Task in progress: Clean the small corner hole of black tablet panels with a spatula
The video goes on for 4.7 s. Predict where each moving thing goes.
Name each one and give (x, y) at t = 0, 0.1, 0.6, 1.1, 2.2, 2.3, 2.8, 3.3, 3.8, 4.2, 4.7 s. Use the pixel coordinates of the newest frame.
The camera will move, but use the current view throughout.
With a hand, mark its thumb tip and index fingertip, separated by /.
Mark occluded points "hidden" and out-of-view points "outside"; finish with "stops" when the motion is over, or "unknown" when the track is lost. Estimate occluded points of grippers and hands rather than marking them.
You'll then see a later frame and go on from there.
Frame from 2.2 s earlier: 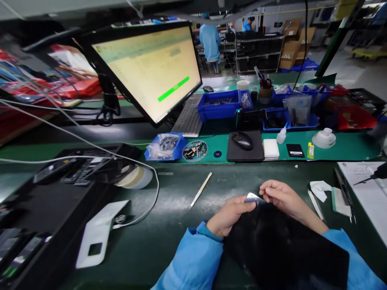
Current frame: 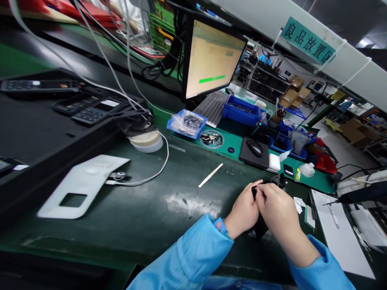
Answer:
left hand: (261, 193)/(265, 181) (261, 192)/(265, 181) (261, 193)/(268, 188) (264, 193)/(268, 182) (264, 197)/(270, 193) (264, 197)/(269, 193) (264, 195)/(270, 185) (264, 197)/(269, 193) (265, 197)/(270, 192) (265, 195)/(271, 187) (264, 196)/(268, 185)

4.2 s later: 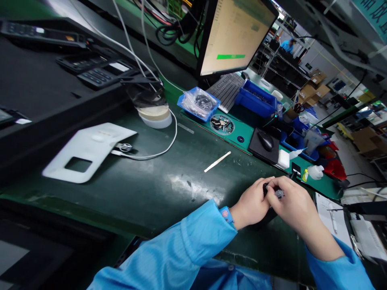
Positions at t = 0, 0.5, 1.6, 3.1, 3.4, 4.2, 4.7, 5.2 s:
black tablet panel: (270, 211) (270, 211) (270, 213) (271, 213) (271, 213) (277, 202) (274, 201) (273, 200)
left hand: (273, 192)/(280, 184) (272, 193)/(278, 182) (272, 193)/(279, 187) (272, 194)/(280, 183) (273, 195)/(280, 182) (269, 191)/(273, 177) (267, 188)/(271, 175) (268, 188)/(271, 175)
right hand: (271, 187)/(270, 188) (271, 186)/(269, 189) (271, 188)/(271, 190) (272, 188)/(272, 190) (272, 188)/(272, 191) (305, 176)/(307, 178) (291, 180)/(293, 177) (291, 182)/(294, 179)

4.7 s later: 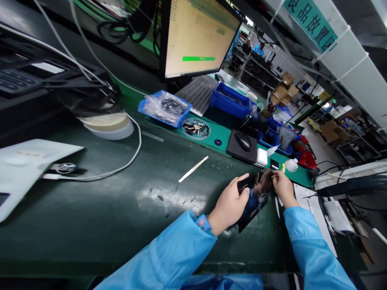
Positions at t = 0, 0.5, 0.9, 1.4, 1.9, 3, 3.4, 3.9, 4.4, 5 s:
black tablet panel: (256, 198) (255, 198) (255, 197) (255, 197) (256, 194) (260, 185) (261, 193) (261, 192) (257, 191) (257, 191)
left hand: (246, 188)/(249, 174) (246, 187)/(249, 174) (245, 187)/(248, 173) (245, 186)/(247, 173) (247, 185)/(250, 174) (243, 182)/(247, 175) (253, 197)/(251, 191) (254, 202)/(249, 191) (252, 203)/(247, 188) (245, 190)/(245, 187)
right hand: (271, 175)/(273, 172) (271, 177)/(274, 173) (273, 177)/(275, 173) (280, 178)/(282, 175) (284, 196)/(282, 193) (281, 179)/(274, 179) (279, 182)/(271, 183) (280, 183)/(270, 184) (277, 185)/(268, 185) (277, 184)/(269, 187)

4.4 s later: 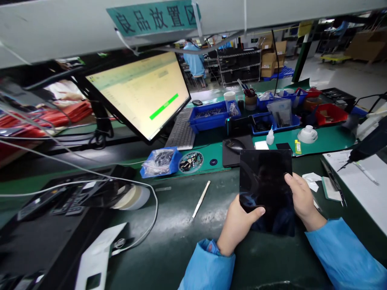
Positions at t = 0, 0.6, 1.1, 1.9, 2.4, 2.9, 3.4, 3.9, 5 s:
black tablet panel: (267, 191) (267, 191) (264, 195) (264, 194) (263, 196) (263, 197) (258, 201) (256, 204) (260, 201)
left hand: (264, 208)/(256, 192) (252, 197)/(254, 191) (258, 203)/(249, 187) (240, 191)/(248, 190) (253, 196)/(251, 190) (239, 190)/(247, 194) (257, 201)/(228, 177) (252, 196)/(224, 177) (247, 192)/(242, 179)
right hand: (285, 175)/(278, 177) (285, 173)/(280, 179) (280, 177)/(276, 185) (281, 174)/(276, 179) (279, 176)/(276, 184) (279, 176)/(275, 183) (272, 182)/(266, 185) (270, 187)/(260, 184) (275, 181)/(273, 190)

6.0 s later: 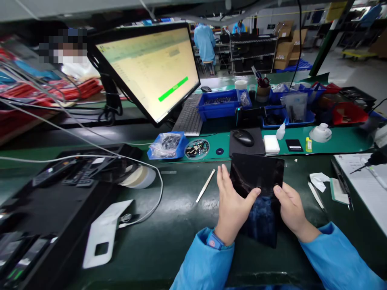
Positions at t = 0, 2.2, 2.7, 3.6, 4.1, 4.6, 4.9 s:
black tablet panel: (257, 197) (259, 187) (257, 187) (259, 208) (261, 202) (261, 203) (263, 201)
left hand: (256, 187)/(223, 164) (246, 176)/(243, 180) (237, 172)/(238, 185) (223, 169)/(241, 175) (250, 183)/(247, 176) (237, 174)/(243, 181) (237, 174)/(250, 179)

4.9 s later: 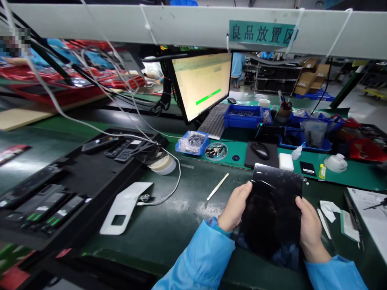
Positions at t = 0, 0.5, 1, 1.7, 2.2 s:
black tablet panel: (272, 213) (272, 211) (272, 211) (266, 214) (263, 216)
left hand: (254, 182)/(262, 190) (253, 181)/(257, 195) (266, 198)/(260, 192) (262, 192)/(251, 181) (252, 183)/(247, 186)
right hand: (295, 195)/(291, 194) (295, 195)/(290, 193) (294, 198)/(286, 194) (284, 202)/(276, 195) (277, 211)/(271, 206)

